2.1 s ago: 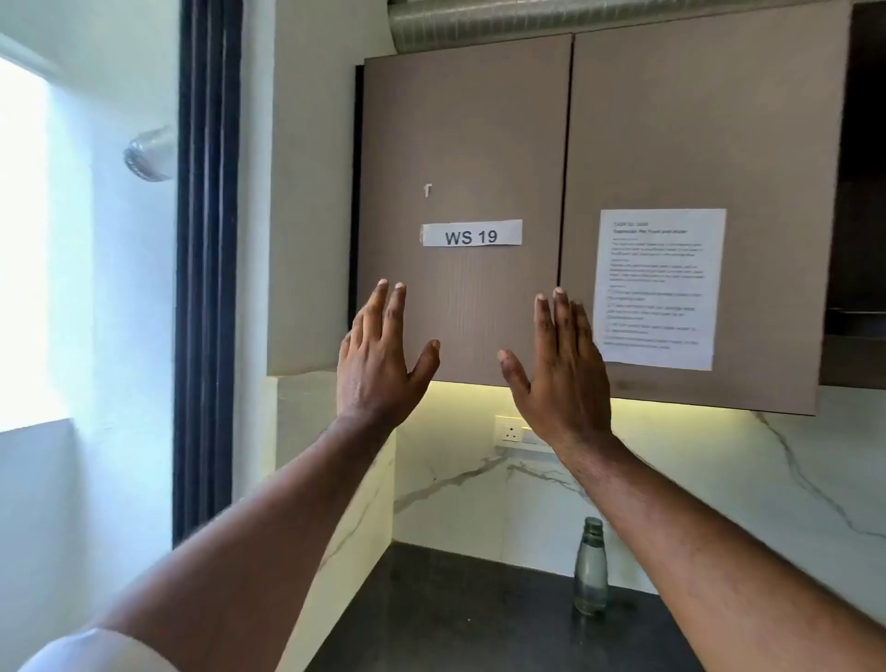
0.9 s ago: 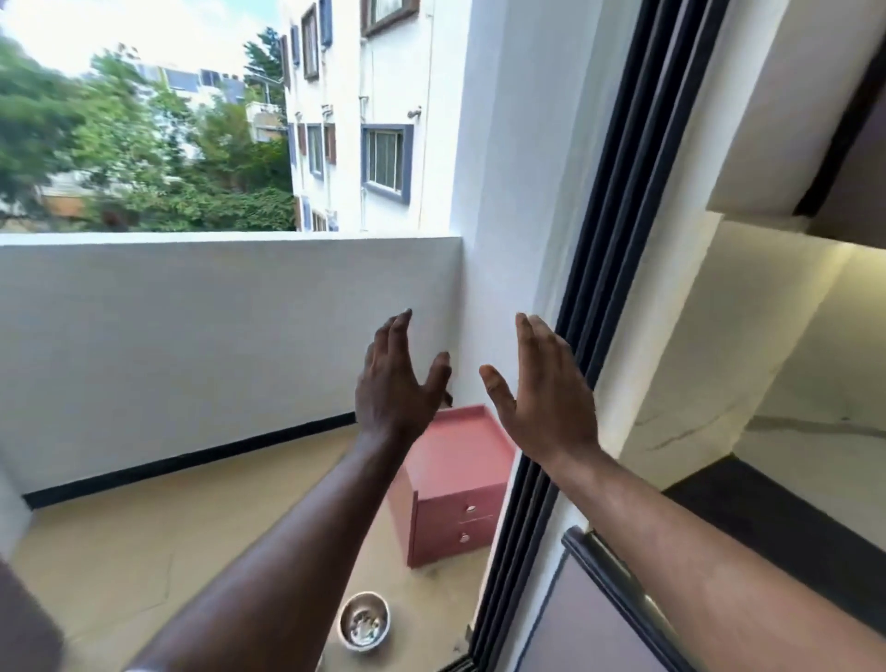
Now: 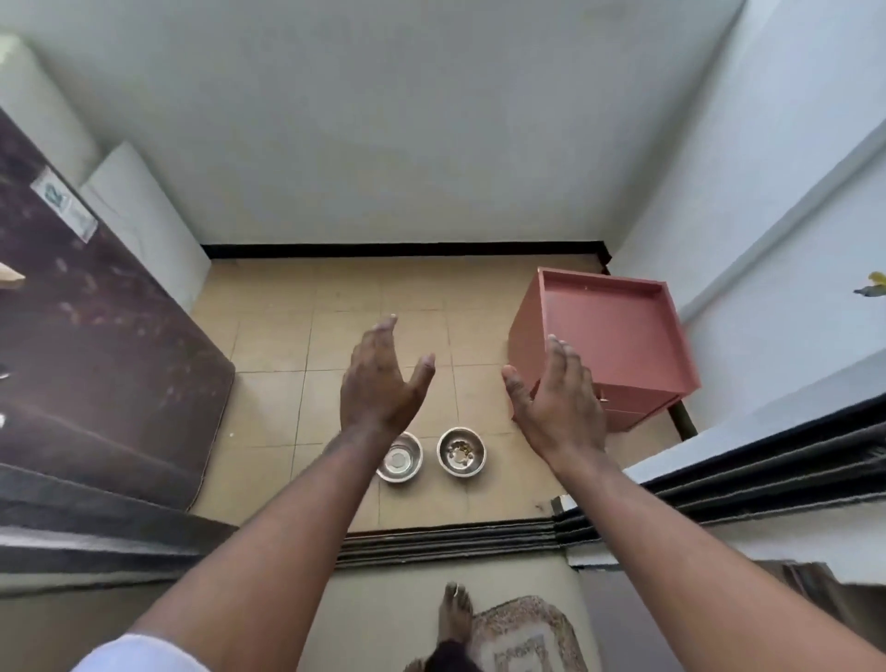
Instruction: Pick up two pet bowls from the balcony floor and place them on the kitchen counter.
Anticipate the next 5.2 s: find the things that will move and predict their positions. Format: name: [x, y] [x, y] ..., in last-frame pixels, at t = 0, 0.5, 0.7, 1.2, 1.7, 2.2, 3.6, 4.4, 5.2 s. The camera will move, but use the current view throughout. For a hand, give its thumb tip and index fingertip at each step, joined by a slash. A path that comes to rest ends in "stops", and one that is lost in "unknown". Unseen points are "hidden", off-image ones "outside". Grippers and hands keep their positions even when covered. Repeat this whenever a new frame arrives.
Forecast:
steel water bowl: [399, 457] [399, 457] [399, 457] [399, 457] [397, 455] [398, 449] [457, 304] [659, 420] outside
steel bowl with kibble: [461, 452] [461, 452] [461, 452] [461, 452] [461, 451] [462, 447] [580, 326] outside outside
left hand: [427, 354]/[390, 317] [405, 391]/[382, 374] [398, 409]/[377, 396] [398, 442]/[378, 429] [383, 467]/[373, 444] [386, 461]/[370, 438] [410, 324]/[422, 293] [582, 394]/[612, 362] outside
right hand: [509, 363]/[557, 333] [467, 402]/[494, 391] [458, 420]/[483, 410] [450, 444]/[473, 438] [462, 464]/[484, 466] [474, 462]/[486, 455] [605, 356]/[628, 346] outside outside

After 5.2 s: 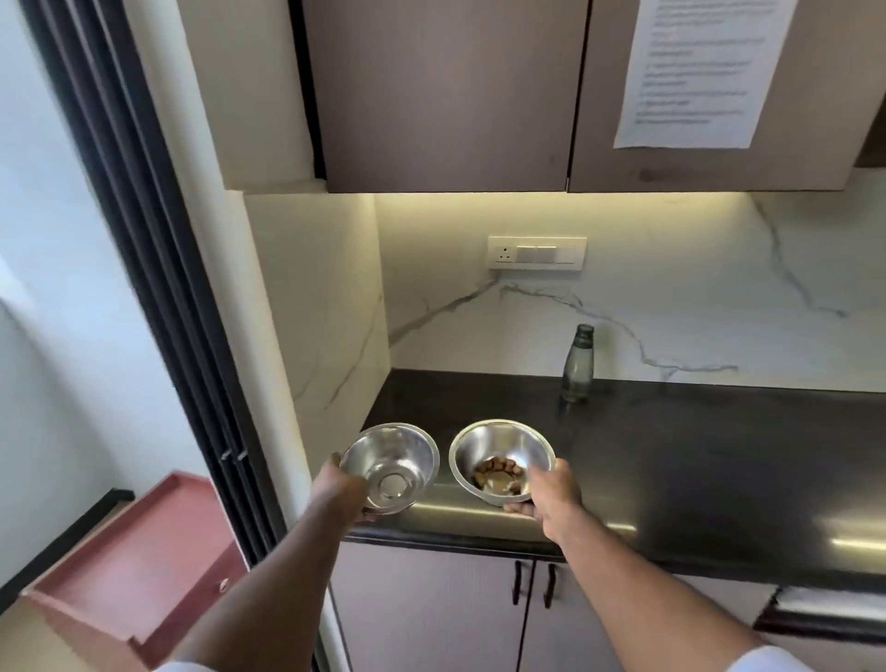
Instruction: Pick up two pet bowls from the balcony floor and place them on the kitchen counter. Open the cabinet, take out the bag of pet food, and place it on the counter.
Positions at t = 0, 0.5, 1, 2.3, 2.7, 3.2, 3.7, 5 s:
steel water bowl: [390, 467] [447, 456] [450, 430] [444, 416] stops
steel bowl with kibble: [501, 461] [550, 457] [532, 430] [518, 409] hidden hidden hidden hidden
brown cabinet door labeled WS 19: [446, 83] [446, 83] [446, 83] [446, 83] [446, 83] outside outside outside
left hand: [364, 486]/[356, 466] [425, 476]/[414, 449] [429, 446]/[413, 419] [448, 304]/[422, 282] [468, 222]/[466, 202] [473, 182]/[468, 143] [489, 192]/[486, 119] [280, 186]/[228, 85]
right hand: [526, 462]/[534, 466] [570, 458]/[576, 473] [555, 453]/[557, 451] [520, 297]/[549, 294] [520, 188]/[528, 194] [549, 169]/[543, 181] [548, 158]/[562, 196] [230, 145]/[277, 163]

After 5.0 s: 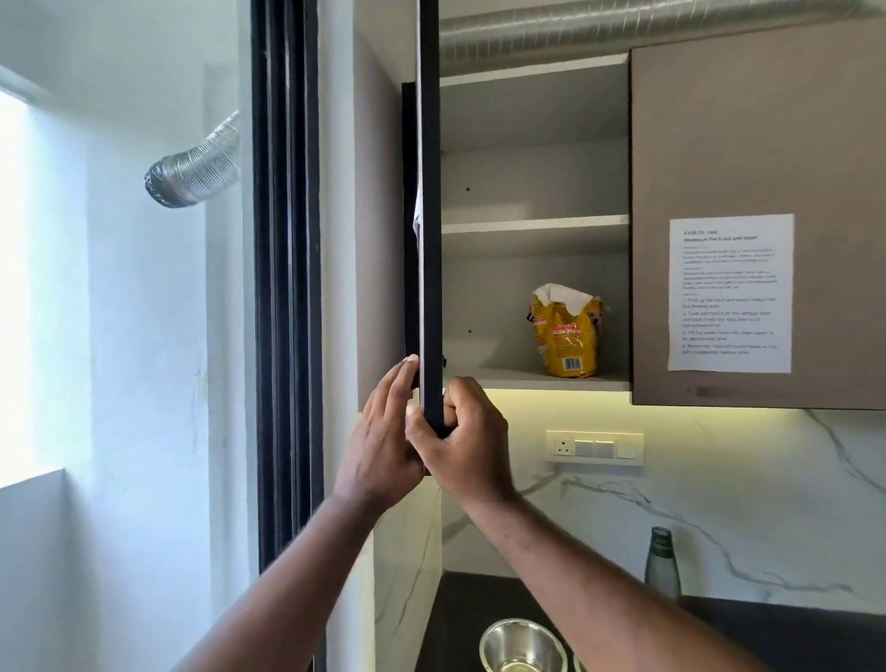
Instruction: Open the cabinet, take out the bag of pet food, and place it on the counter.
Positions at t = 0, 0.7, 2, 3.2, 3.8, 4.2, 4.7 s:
brown cabinet door labeled WS 19: [428, 194] [441, 265] stops
yellow pet food bag: [566, 333] [566, 333] [568, 322] [575, 332] [628, 370] [682, 442] [729, 536]
left hand: [429, 427]/[407, 360] [536, 481]/[515, 443] [531, 355]/[514, 327] [549, 333]/[535, 335] [624, 388]/[607, 364] [685, 462]/[670, 440] [722, 573]/[721, 550]
right hand: [412, 406]/[444, 418] [565, 396]/[565, 418] [535, 347]/[597, 324] [564, 350]/[596, 329] [635, 406]/[651, 359] [696, 487]/[702, 440] [756, 588]/[755, 534]

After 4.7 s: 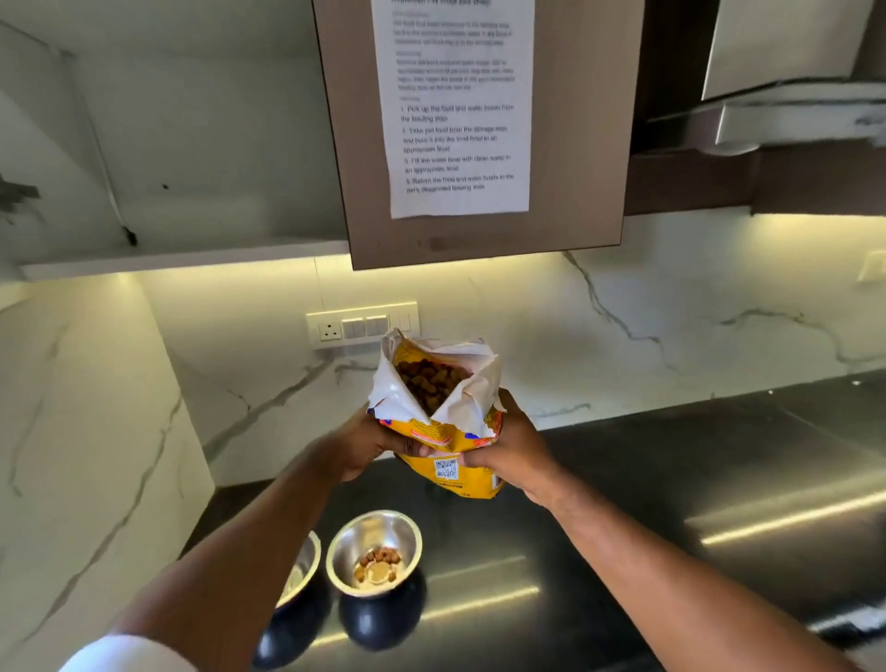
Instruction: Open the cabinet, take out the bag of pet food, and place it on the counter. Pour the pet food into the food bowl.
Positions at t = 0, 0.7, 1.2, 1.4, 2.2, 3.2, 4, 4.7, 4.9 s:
yellow pet food bag: [440, 413] [462, 473] [469, 486] [467, 487] [443, 490] stops
left hand: [426, 457]/[433, 429] [448, 509]/[445, 463] [447, 518]/[446, 467] [444, 521]/[445, 472] [392, 450]/[377, 419] [121, 395]/[57, 363] outside [155, 300]/[112, 229] [181, 286]/[145, 231]
right hand: [457, 465]/[474, 401] [466, 504]/[489, 463] [489, 514]/[487, 487] [481, 514]/[485, 484] [463, 489]/[492, 403] [136, 420]/[193, 269] outside [271, 288]/[260, 208] [303, 279]/[289, 208]

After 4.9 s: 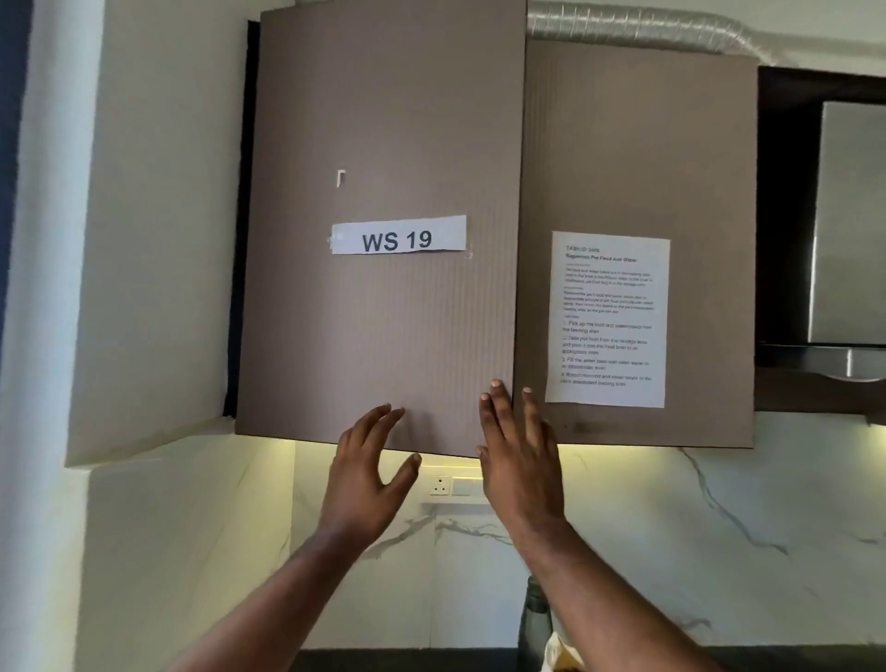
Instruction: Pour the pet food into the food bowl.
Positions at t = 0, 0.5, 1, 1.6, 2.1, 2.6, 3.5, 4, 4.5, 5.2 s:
brown cabinet door labeled WS 19: [385, 222] [382, 238] [372, 249] [472, 440] [472, 440] [472, 440] [472, 440] [472, 440] hidden hidden
yellow pet food bag: [561, 657] [561, 657] [561, 657] [561, 657] [561, 657] outside outside outside outside outside
left hand: [415, 452]/[398, 406] [427, 445]/[410, 404] [417, 434]/[406, 396] [468, 535]/[459, 492] outside/[520, 636] outside outside outside outside outside
right hand: [487, 453]/[490, 396] [489, 447]/[490, 393] [466, 441]/[486, 391] [473, 562]/[515, 496] outside/[646, 671] outside outside/[614, 651] outside/[585, 652] outside/[573, 669] outside/[547, 669]

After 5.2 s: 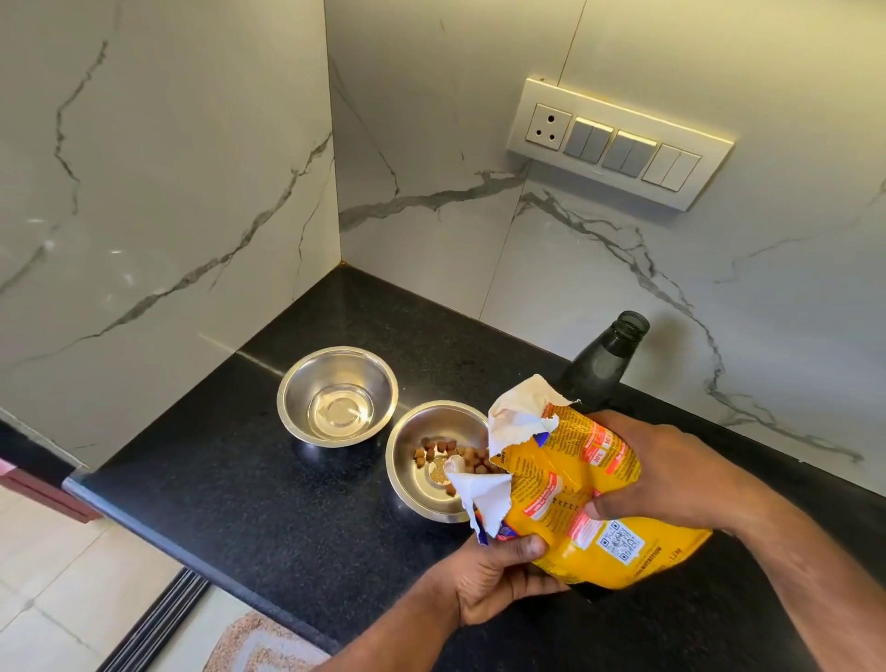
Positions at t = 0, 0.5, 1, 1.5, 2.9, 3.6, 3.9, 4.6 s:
left hand: [562, 549]/[564, 510] [550, 547]/[558, 512] [554, 546]/[562, 515] [555, 548]/[565, 516] [558, 541]/[567, 508] [552, 530]/[566, 502] stops
right hand: [583, 518]/[572, 428] [574, 515]/[566, 434] [577, 513]/[568, 432] [575, 507]/[565, 426] [574, 494]/[565, 430] [569, 484]/[560, 425] stops

